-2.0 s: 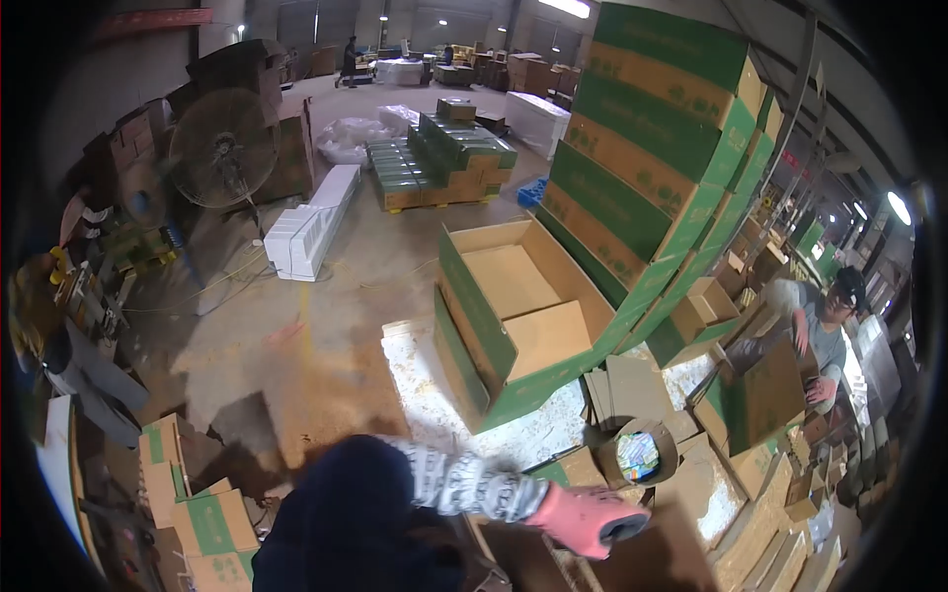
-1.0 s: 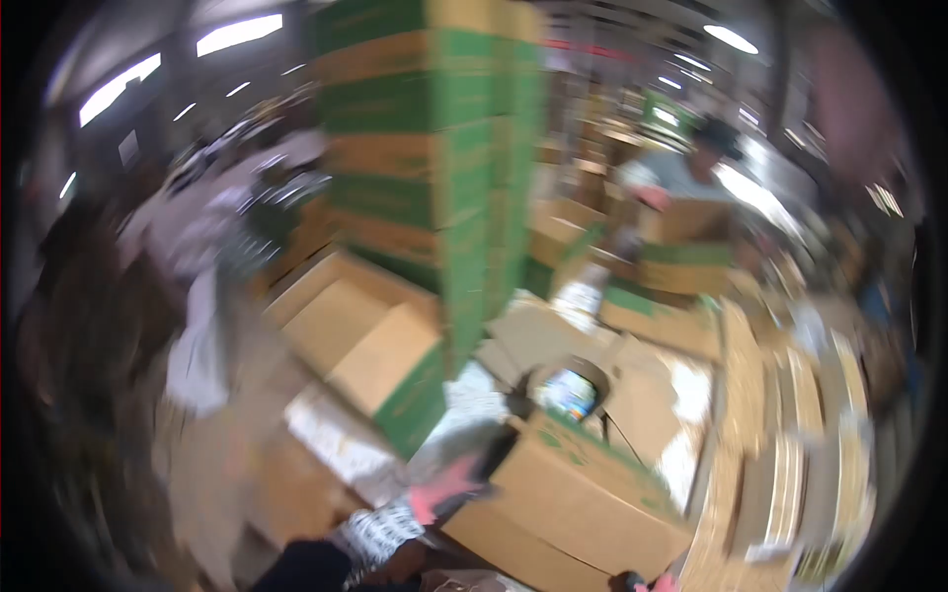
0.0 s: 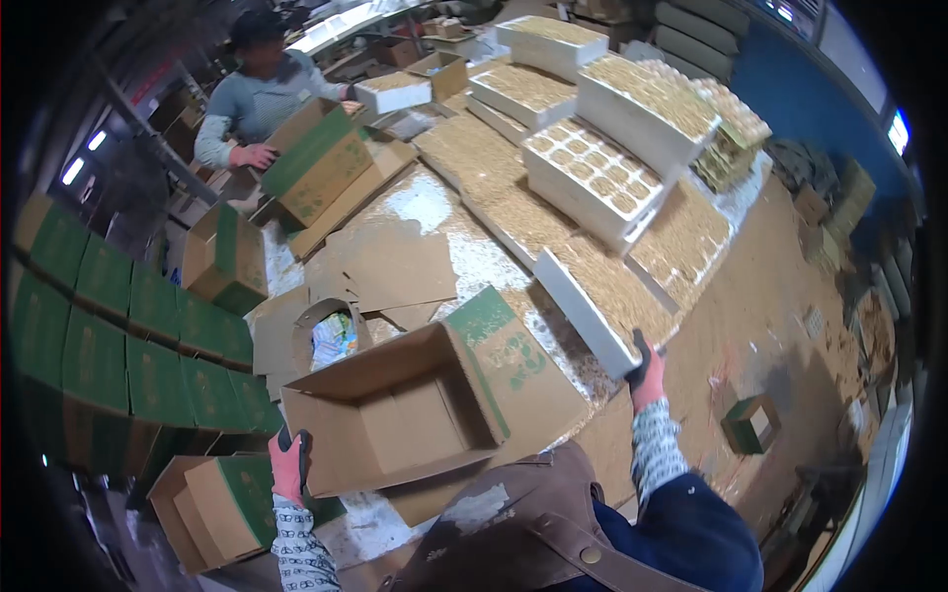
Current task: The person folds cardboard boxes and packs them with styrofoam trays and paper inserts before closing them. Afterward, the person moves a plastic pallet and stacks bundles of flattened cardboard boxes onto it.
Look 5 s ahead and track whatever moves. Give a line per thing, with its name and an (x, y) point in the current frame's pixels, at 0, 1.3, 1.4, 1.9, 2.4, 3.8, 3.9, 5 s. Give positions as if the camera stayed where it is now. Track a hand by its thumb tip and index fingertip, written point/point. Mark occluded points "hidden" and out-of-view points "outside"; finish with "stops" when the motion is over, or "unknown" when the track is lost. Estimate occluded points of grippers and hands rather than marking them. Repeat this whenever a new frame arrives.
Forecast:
green and brown cardboard box: (393, 411) (439, 398) (436, 389) (447, 396) (438, 388) (395, 440) (395, 440) (394, 451)
styrofoam tray with husk filling: (604, 300) (439, 395) (446, 396) (446, 396) (446, 396) hidden hidden hidden
styrofoam tray with filled cells: (592, 170) (592, 170) (592, 170) (580, 160) (549, 178) (366, 437) stops
brown cardboard sheet: (400, 266) (400, 266) (400, 266) (400, 266) (400, 266) (400, 266) (400, 266) (398, 442)
left hand: (303, 433)/(303, 430) (356, 433)/(345, 413) (354, 431)/(341, 409) (415, 470)/(408, 467) (364, 439)/(329, 405) (282, 451)/(278, 435) (288, 402)/(272, 386) (324, 480)/(287, 456)
right hand: (634, 339)/(645, 331) (516, 378)/(512, 357) (501, 357)/(499, 333) (611, 175)/(646, 194) (606, 220)/(597, 208) (409, 389)/(426, 381) (367, 313)/(379, 291) (460, 481)/(450, 474)

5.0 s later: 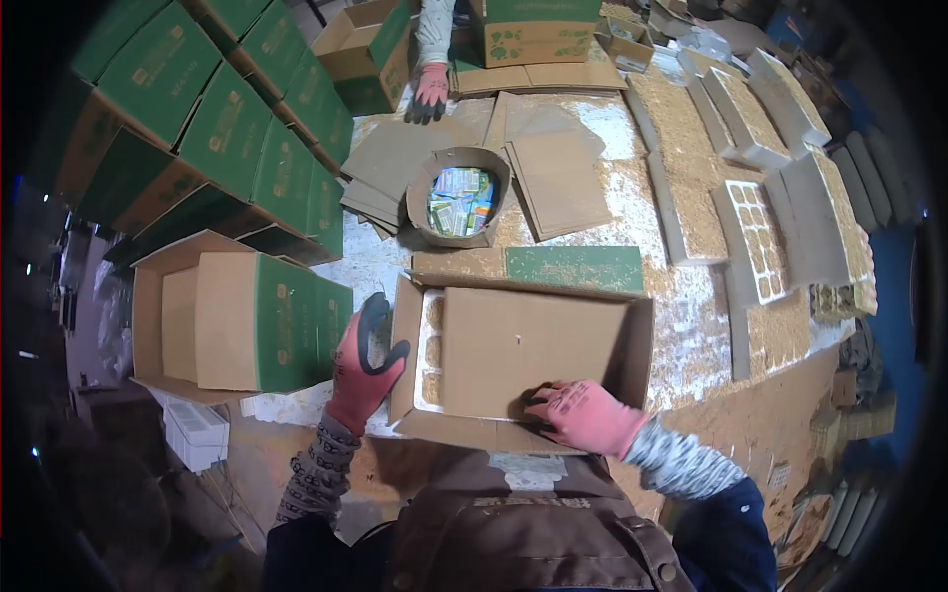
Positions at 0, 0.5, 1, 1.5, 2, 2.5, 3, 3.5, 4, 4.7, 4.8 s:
green and brown cardboard box: (521, 360) (526, 354) (562, 351) (574, 348) (575, 352) (526, 351) (543, 334) (444, 229) (169, 288) (151, 288) (151, 288)
green and brown cardboard box: (533, 269) (533, 269) (533, 269) (533, 269) (533, 269) (533, 269) (533, 269) (533, 269) (533, 269) (523, 331) (532, 332)
brown cardboard sheet: (530, 352) (557, 362) (557, 362) (557, 362) (557, 362) (557, 362) (557, 362) (557, 362) (557, 362) hidden hidden
left hand: (403, 348)/(374, 298) (455, 367)/(468, 332) (449, 374)/(466, 332) (463, 390)/(475, 334) (468, 385)/(488, 341) (371, 313)/(373, 306) (439, 368)/(442, 344) (202, 472)/(188, 413) (168, 375)/(171, 360) (366, 416)/(346, 392) (463, 421)/(422, 382)
right hand: (558, 423)/(548, 411) (589, 365)/(611, 336) (587, 368)/(618, 345) (604, 376)/(623, 349) (605, 375)/(623, 349) (602, 367)/(619, 343) (642, 348)/(628, 341) (565, 374)/(573, 329) (263, 298)/(267, 247) (614, 361)/(648, 344) (637, 385)/(648, 375)

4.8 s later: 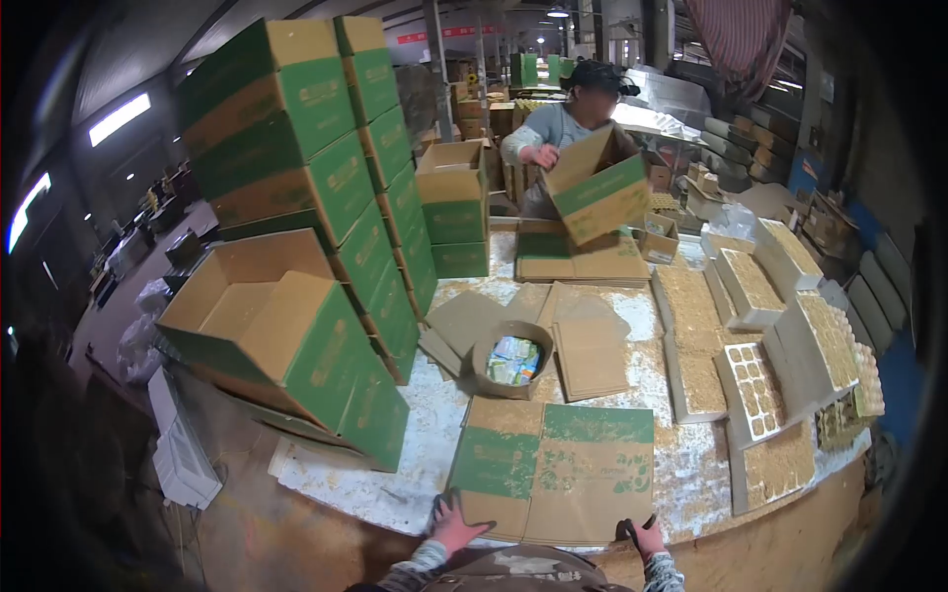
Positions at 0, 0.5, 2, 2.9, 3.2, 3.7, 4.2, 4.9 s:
green and brown cardboard box: (551, 471) (578, 493) (526, 443) (536, 483) (569, 458) (564, 494) (579, 460) (556, 487)
styrofoam tray with filled cells: (752, 389) (752, 389) (752, 389) (739, 370) (726, 379) (596, 445) (566, 469) (571, 477)
left hand: (479, 530)/(451, 492) (503, 542)/(515, 510) (472, 477)/(470, 467) (474, 444)/(468, 432) (500, 433)/(496, 424) (497, 438)/(491, 426) (505, 442)/(496, 430) (482, 448)/(472, 435)
right hand: (637, 517)/(649, 511) (701, 407)/(724, 391) (628, 514)/(640, 490) (740, 403)/(741, 413) (744, 441)/(746, 427) (662, 462)/(665, 437) (610, 478)/(610, 470) (706, 404)/(717, 422)

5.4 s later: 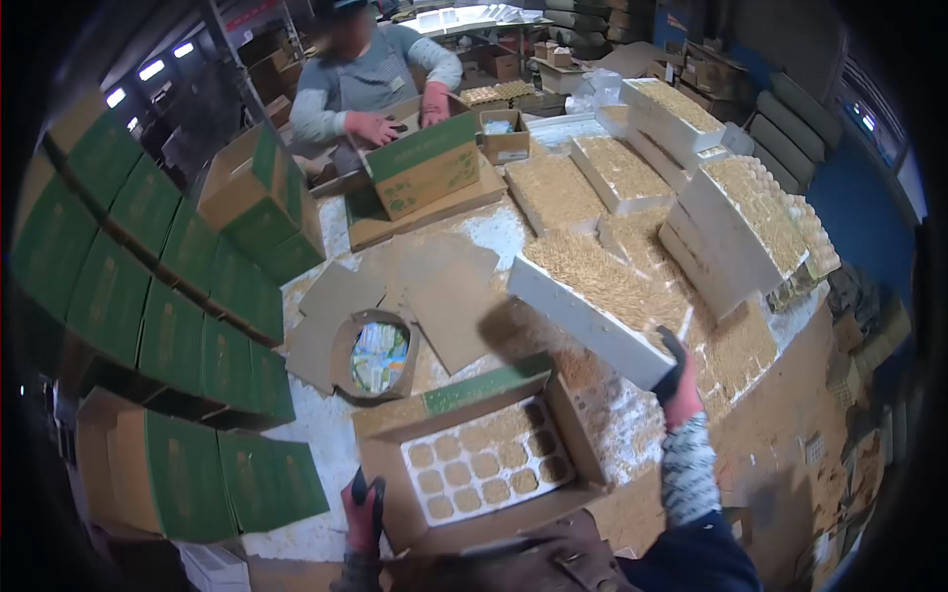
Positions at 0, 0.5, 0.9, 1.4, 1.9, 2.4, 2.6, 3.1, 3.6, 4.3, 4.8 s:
green and brown cardboard box: (477, 462) (496, 488) (473, 467) (459, 491) (459, 491) (459, 491) (447, 505) (454, 482) (395, 447) (84, 422) (85, 440)
styrofoam tray with husk filling: (597, 303) (484, 445) (489, 459) (487, 496) (487, 496) (487, 496) (487, 496) hidden hidden hidden hidden
brown cardboard sheet: (459, 314) (459, 314) (459, 314) (459, 314) (455, 314) (337, 461) (428, 515) (332, 549) (332, 549) hidden hidden
colorful paper insert: hidden hidden hidden hidden (365, 359) (451, 492) hidden hidden hidden hidden hidden
left hand: (377, 482)/(377, 470) (387, 473)/(377, 449) (381, 507)/(350, 465) (340, 394)/(333, 374) (351, 360)/(348, 348) (429, 521)/(427, 490) (364, 529)/(325, 494) (397, 515)/(387, 487) (328, 538)/(311, 508) (116, 525)/(109, 505) (154, 556)/(140, 555)
right hand: (661, 342)/(658, 329) (562, 480)/(558, 433) (553, 473)/(563, 426) (447, 370)/(454, 369) (495, 316)/(508, 300) (485, 462)/(453, 448) (503, 530)/(480, 520) (521, 463)/(531, 454) (470, 466)/(467, 446) (162, 427)/(156, 385) (245, 457)/(244, 412)

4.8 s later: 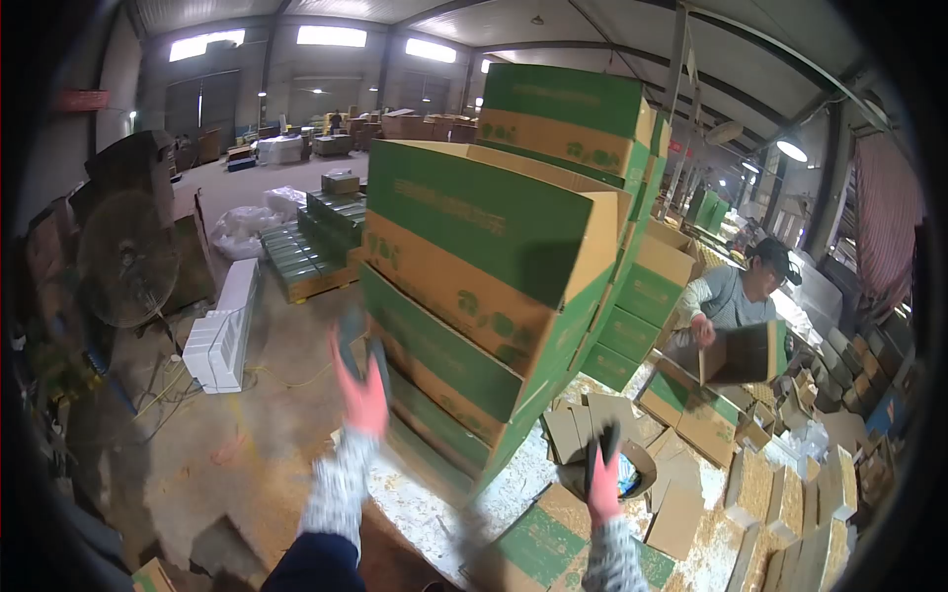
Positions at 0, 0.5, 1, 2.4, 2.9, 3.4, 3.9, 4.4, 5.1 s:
green and brown cardboard box: (563, 551) outside outside (608, 585) outside (645, 587) (645, 585) outside (642, 590)
styrofoam tray with husk filling: (823, 566) (823, 566) (823, 566) (823, 566) (823, 566) (819, 570) (788, 563) (654, 585) outside
styrofoam tray with husk filling: (795, 578) (795, 578) (795, 578) (795, 578) (795, 578) (795, 578) (795, 578) (795, 578) (813, 570)
left hand: (390, 368)/(365, 339) outside/(535, 579) outside (550, 547)/(547, 541) (575, 557)/(563, 545) (624, 553)/(623, 534) (624, 545)/(624, 530) (603, 552)/(600, 537) (613, 564)/(613, 546)
right hand: (596, 447)/(616, 427) outside (775, 584)/(783, 575) (683, 571)/(711, 550) outside unknown

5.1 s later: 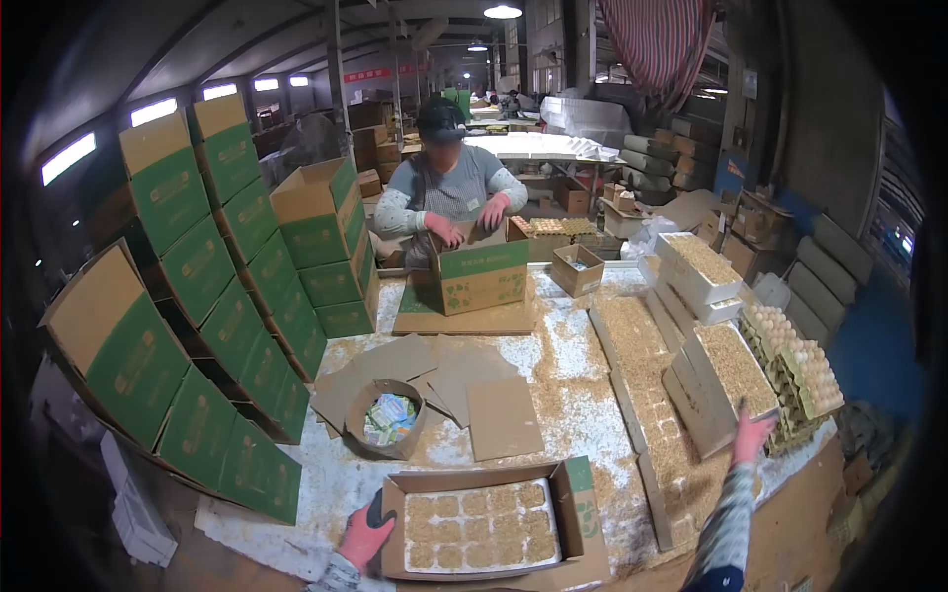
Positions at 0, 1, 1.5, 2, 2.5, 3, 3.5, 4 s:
green and brown cardboard box: (477, 521) (462, 522) (396, 524) (473, 536) stops
styrofoam tray with husk filling: (729, 373) (525, 461) (459, 508) (461, 530) (471, 521) (471, 521) (471, 521) hidden
brown cardboard sheet: (504, 419) (504, 419) (504, 419) (504, 419) (501, 415) (514, 398) (463, 525) (478, 526)
colorful paper insert: hidden hidden hidden hidden (381, 406) (464, 515) hidden hidden
left hand: (393, 519)/(386, 501) (398, 504)/(390, 486) (380, 512)/(379, 498) (361, 479)/(358, 467) (372, 413)/(363, 396) (425, 525)/(431, 499) (382, 531)/(361, 495) (415, 538)/(419, 508)
right hand: (737, 408)/(762, 414) (623, 523)/(631, 495) (562, 526)/(564, 487) (533, 553)/(553, 513) (508, 428)/(540, 398) (535, 431)/(531, 401) (524, 550)/(509, 538) (564, 512)/(560, 488)

